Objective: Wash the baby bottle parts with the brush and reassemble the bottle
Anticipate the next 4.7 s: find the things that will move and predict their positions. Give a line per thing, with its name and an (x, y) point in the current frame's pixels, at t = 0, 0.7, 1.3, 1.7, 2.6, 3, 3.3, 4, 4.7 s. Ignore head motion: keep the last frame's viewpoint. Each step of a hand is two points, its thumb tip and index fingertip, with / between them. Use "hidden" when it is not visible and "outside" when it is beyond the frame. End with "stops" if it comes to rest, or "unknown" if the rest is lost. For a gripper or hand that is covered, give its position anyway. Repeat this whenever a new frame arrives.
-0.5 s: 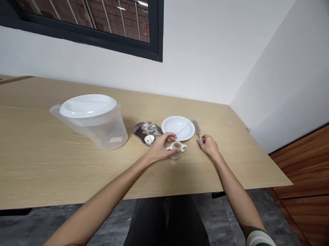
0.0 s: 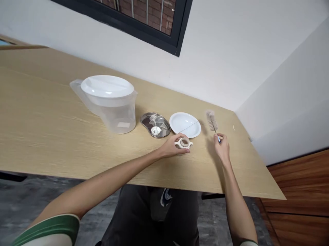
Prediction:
baby bottle with white handles: (184, 144) (183, 144) (179, 145) (179, 146) (180, 145) (182, 147) (184, 149) (184, 151) (185, 152)
bottle brush with blue handle: (214, 128) (210, 153) (203, 156) (203, 156) (203, 158) (217, 156) (220, 152) (229, 145) (213, 163)
left hand: (189, 152)/(187, 141) (182, 147)/(185, 140) (179, 141)/(181, 143) (180, 142)/(181, 144) (179, 141)/(182, 139) (187, 151)/(187, 141) (191, 158)/(188, 143) (188, 154)/(189, 140) (183, 157)/(188, 148)
right hand: (215, 136)/(216, 137) (225, 164)/(219, 155) (213, 164)/(211, 169) unknown

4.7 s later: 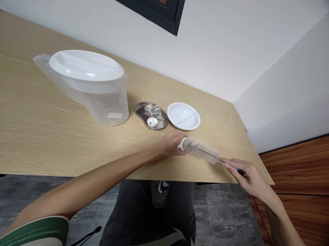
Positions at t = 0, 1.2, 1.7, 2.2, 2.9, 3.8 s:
bottle brush with blue handle: (213, 156) (223, 157) (213, 152) (211, 151) (225, 143) (202, 131)
left hand: (182, 149)/(187, 141) (184, 149)/(186, 141) (183, 148)/(186, 140) (184, 149)/(186, 138) (185, 145)/(184, 137) (188, 142)/(186, 127)
right hand: (226, 168)/(218, 160) (238, 169)/(230, 161) (225, 163)/(216, 155) (223, 161)/(217, 159) (240, 154)/(232, 149) (200, 139)/(201, 140)

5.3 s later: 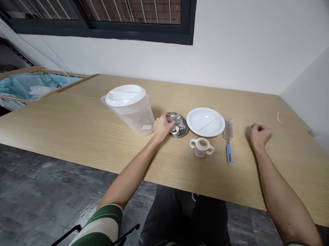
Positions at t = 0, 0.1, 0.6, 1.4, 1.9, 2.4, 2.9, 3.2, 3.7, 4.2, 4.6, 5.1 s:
white screw collar ring: (175, 130) (175, 130) (175, 130) (175, 130) (175, 130) (175, 130) (175, 130) (175, 130) (175, 130) (174, 130) (174, 129) (176, 123)
clear weighted straw with disc: (171, 120) (172, 117) (188, 121) (203, 142) stops
clear silicone nipple: (182, 125) (182, 125) (182, 125) (182, 125) (182, 125) (182, 125) (182, 126) (181, 126) (172, 119) (174, 129) (174, 128) (176, 122)
left hand: (172, 122)/(171, 117) (172, 120)/(170, 115) (192, 125)/(186, 123) (201, 148)/(192, 144) (173, 114)/(174, 112) (178, 125)/(182, 119) (179, 126)/(183, 123) (180, 126)/(183, 124) (174, 121)/(173, 116) (176, 133)/(176, 127) (174, 133)/(177, 128) (176, 128)/(174, 124)
right hand: (256, 126)/(252, 129) (255, 127)/(251, 129) (252, 127)/(249, 130) (249, 126)/(247, 130) (249, 126)/(246, 130) (248, 126)/(246, 131) (248, 126)/(246, 131) (247, 127)/(246, 131) (247, 127)/(246, 131) stops

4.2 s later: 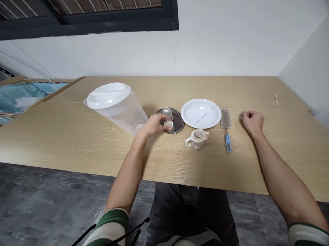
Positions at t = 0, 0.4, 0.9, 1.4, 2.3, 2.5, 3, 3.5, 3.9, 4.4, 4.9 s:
white screw collar ring: (169, 126) (168, 124) (170, 118) (170, 115) (171, 115) (171, 115) (173, 117) (176, 120) (179, 123) (176, 112) (173, 113)
clear silicone nipple: (169, 124) (168, 124) (170, 117) (170, 115) (171, 114) (171, 114) (173, 116) (176, 119) (178, 122) (175, 111) (170, 116)
left hand: (171, 128)/(171, 122) (169, 128)/(172, 123) (170, 123)/(168, 120) (171, 119)/(172, 119) (173, 119)/(172, 119) (172, 119)/(172, 118) (175, 120)/(174, 120) (179, 124)/(178, 123) (182, 126)/(181, 125) (179, 118)/(179, 117) (171, 112)/(175, 116)
right hand: (244, 113)/(244, 118) (244, 113)/(243, 119) (242, 114)/(242, 119) (241, 114)/(241, 119) (238, 114)/(237, 118) (237, 115)/(236, 118) (236, 115)/(235, 118) (235, 116)/(234, 118) (233, 116)/(231, 118) (236, 114)/(235, 118) (238, 101)/(235, 103)

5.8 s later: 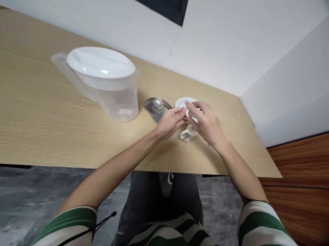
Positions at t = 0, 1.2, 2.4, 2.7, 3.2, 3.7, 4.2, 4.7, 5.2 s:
white screw collar ring: (189, 113) (201, 125) (196, 129) (195, 130) (196, 130) (194, 132) stops
clear silicone nipple: hidden (207, 126) (199, 127) (197, 127) (197, 127) (196, 129) hidden hidden hidden
left hand: (187, 109)/(189, 115) (197, 132)/(196, 124) (196, 140)/(195, 123) (196, 141)/(195, 125) (195, 141)/(195, 127) (193, 142)/(197, 130) (193, 141)/(196, 131) (195, 142)/(196, 126) (195, 143)/(197, 129)
right hand: (188, 117)/(183, 104) (200, 128)/(200, 122) (199, 134)/(188, 127) (199, 134)/(186, 126) (200, 133)/(187, 132) (198, 132)/(186, 130) (200, 132)/(186, 132) (188, 134)/(195, 128) (191, 132)/(192, 128)

